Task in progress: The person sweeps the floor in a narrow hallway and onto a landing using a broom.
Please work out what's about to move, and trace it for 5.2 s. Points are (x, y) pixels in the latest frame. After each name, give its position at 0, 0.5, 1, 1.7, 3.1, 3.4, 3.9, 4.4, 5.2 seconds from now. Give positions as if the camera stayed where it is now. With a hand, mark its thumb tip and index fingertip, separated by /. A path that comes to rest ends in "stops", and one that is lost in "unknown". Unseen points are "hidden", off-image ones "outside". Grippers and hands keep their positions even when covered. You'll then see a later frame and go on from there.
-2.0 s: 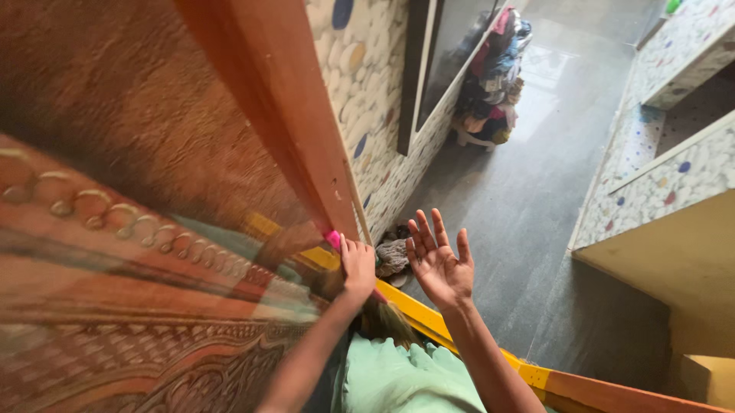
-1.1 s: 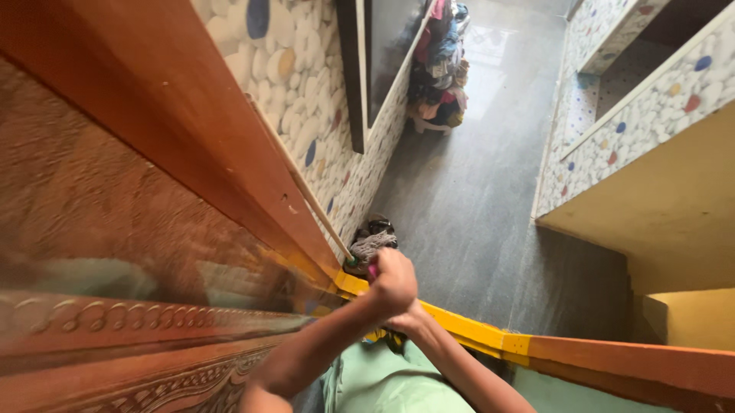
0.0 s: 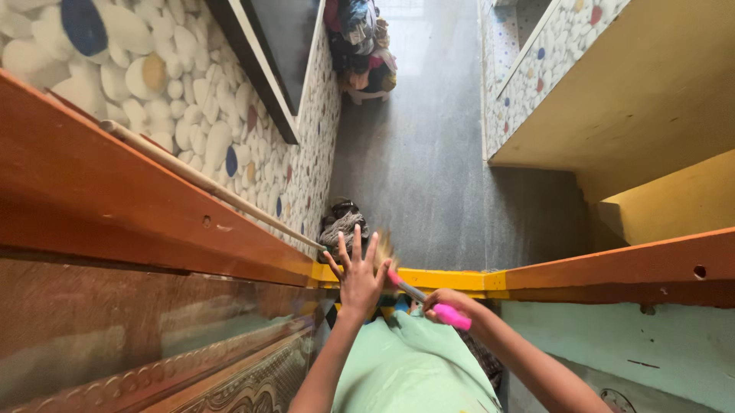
grass broom with pink and silver handle: (399, 281) (422, 259) (433, 269) (433, 249) (354, 220) (415, 217) (336, 161) (421, 161) (402, 149)
left hand: (389, 261)/(375, 235) (419, 279)/(407, 252) (425, 286)/(412, 258) (425, 280)/(414, 254) (404, 250)/(394, 232) (400, 231)/(391, 214) (395, 160)/(388, 150) (370, 138)/(367, 130) (366, 139)/(363, 132)
right hand: (422, 305)/(422, 308) (424, 313)/(429, 305) (431, 311)/(433, 312) (429, 289)/(430, 291) (382, 254)/(376, 258) (414, 250)/(414, 255) (376, 192)/(372, 197) (403, 195)/(401, 196) (385, 178)/(384, 182)

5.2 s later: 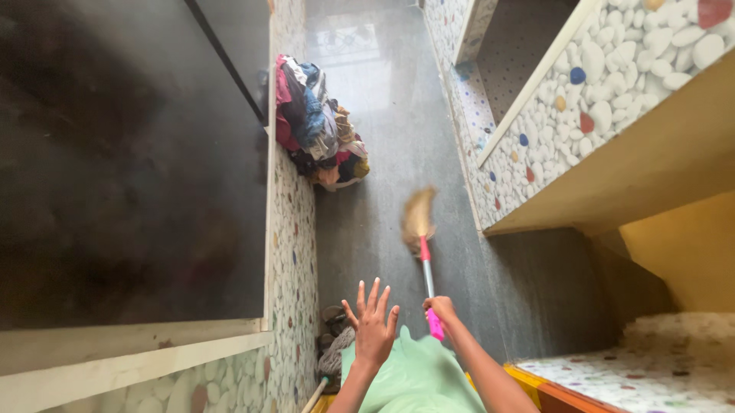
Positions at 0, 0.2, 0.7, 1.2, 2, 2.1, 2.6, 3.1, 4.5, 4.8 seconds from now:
grass broom with pink and silver handle: (426, 256) (411, 242) (385, 258) (392, 232) (421, 213) (400, 213) (399, 203) (383, 145) (402, 47) (365, 33)
left hand: (397, 308)/(387, 289) (407, 298)/(399, 279) (428, 279)/(421, 261) (428, 263)/(419, 248) (405, 254)/(392, 238) (412, 247)/(400, 232) (413, 215)/(402, 202) (391, 168)/(382, 159) (396, 32)/(387, 29) (400, 16)/(391, 11)
right hand: (419, 300)/(419, 304) (407, 314)/(410, 312) (415, 302)/(413, 308) (427, 302)/(419, 295) (426, 269)/(428, 270) (424, 270)/(425, 271) (421, 237)/(420, 241) (405, 193)/(407, 194) (414, 80)/(415, 83) (397, 59)/(398, 63)

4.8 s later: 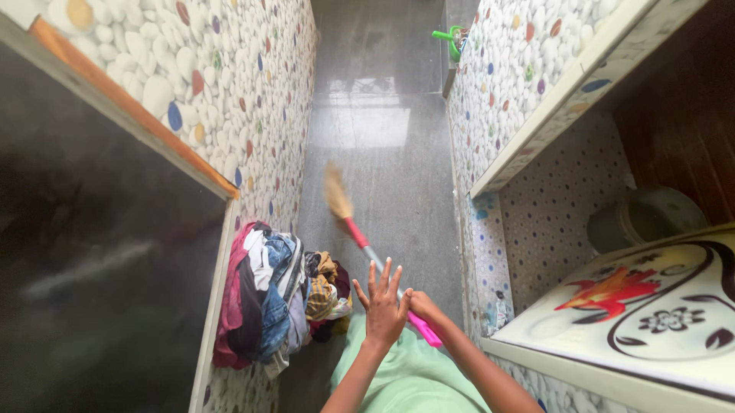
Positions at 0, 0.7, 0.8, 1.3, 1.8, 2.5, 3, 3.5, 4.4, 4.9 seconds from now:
grass broom with pink and silver handle: (361, 241) (399, 164) (371, 148) (366, 129) (350, 80) (395, 40) (323, 25) (383, 8) outside outside
left hand: (409, 291)/(399, 269) (386, 164)/(375, 147) (381, 153)/(368, 137) (366, 127)/(357, 112) (363, 80)/(353, 68) (364, 19)/(355, 11) (360, 3)/outside outside outside outside
right hand: (397, 300)/(397, 306) (397, 219)/(400, 219) (388, 207)/(390, 208) (375, 161)/(376, 166) (364, 121)/(365, 128) (389, 69)/(388, 72) (350, 48)/(350, 52) (368, 34)/(369, 34) (355, 3)/(353, 4) outside

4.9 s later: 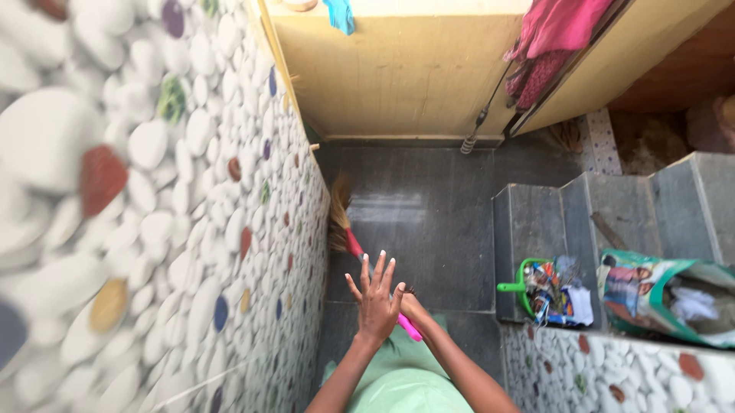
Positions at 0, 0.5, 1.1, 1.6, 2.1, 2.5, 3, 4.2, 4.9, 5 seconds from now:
grass broom with pink and silver handle: (356, 249) (388, 200) (371, 165) (396, 165) (389, 160) (435, 179) (461, 167) (543, 117) (479, 132) (475, 147)
left hand: (402, 285)/(392, 261) (407, 219)/(393, 201) (378, 197)/(362, 182) (389, 166)/(379, 147) (416, 172)/(414, 154) (432, 182)/(432, 167) (453, 176)/(453, 163) (522, 151)/(523, 135) (494, 138)/(498, 127) (480, 139)/(483, 126)
right hand: (389, 294)/(388, 306) (413, 258)/(412, 257) (393, 209)/(395, 212) (409, 194)/(408, 197) (404, 210)/(402, 213) (429, 217)/(427, 219) (446, 196)/(444, 199) (523, 143)/(524, 146) (464, 171)/(458, 176) (457, 178)/(453, 182)

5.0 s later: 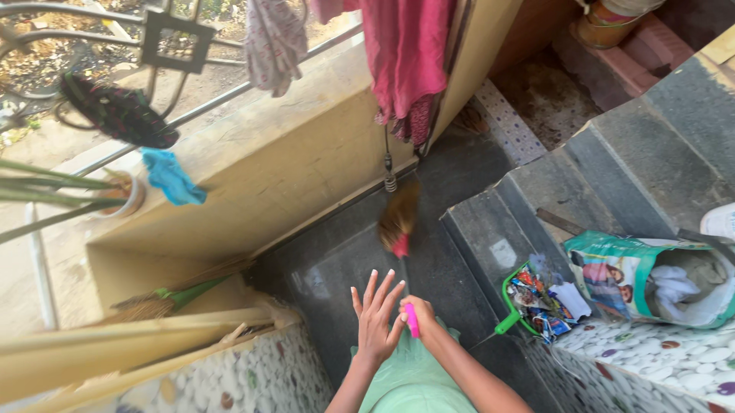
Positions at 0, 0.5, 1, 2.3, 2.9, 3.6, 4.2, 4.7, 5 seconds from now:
grass broom with pink and silver handle: (401, 250) (312, 310) (323, 315) (288, 353) (293, 357) (317, 347) (346, 334) (371, 317) (411, 317)
left hand: (408, 312)/(402, 282) (312, 347)/(307, 328) (294, 397)/(289, 373) outside/(280, 411) outside outside outside/(361, 407) outside/(407, 397) outside/(392, 399)
right hand: (402, 295)/(401, 302) (373, 369)/(375, 363) (339, 375)/(344, 374) outside outside/(333, 409) (343, 404)/(345, 407) (378, 370)/(378, 377) (401, 370)/(398, 375) (405, 366)/(407, 368)

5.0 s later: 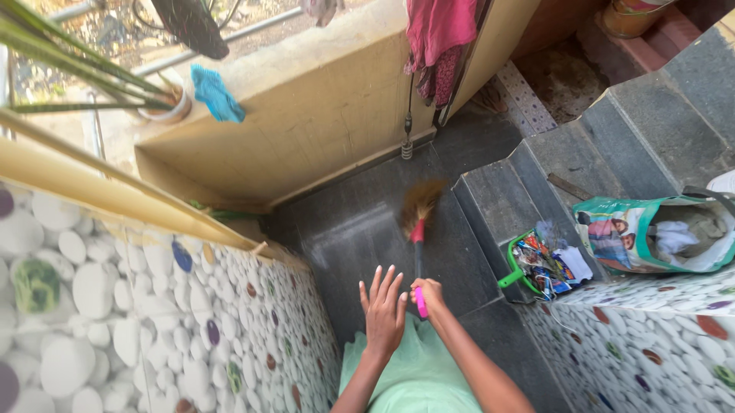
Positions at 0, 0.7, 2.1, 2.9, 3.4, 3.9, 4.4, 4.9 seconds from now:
grass broom with pink and silver handle: (418, 236) (438, 267) (406, 285) (409, 291) (366, 313) (352, 294) (375, 274) (302, 263)
left hand: (403, 295)/(400, 277) (415, 302)/(413, 284) (397, 362)/(383, 339) (400, 370)/(387, 349) (405, 366)/(391, 343) (403, 360)/(389, 336) (372, 329)/(358, 310) (353, 299)/(343, 281)
right hand: (409, 278)/(410, 281) (428, 316)/(430, 325) (428, 373)/(434, 361) (427, 376)/(431, 365) (413, 371)/(412, 365) (404, 367)/(408, 364) (397, 337)/(401, 336) (355, 296)/(357, 290)

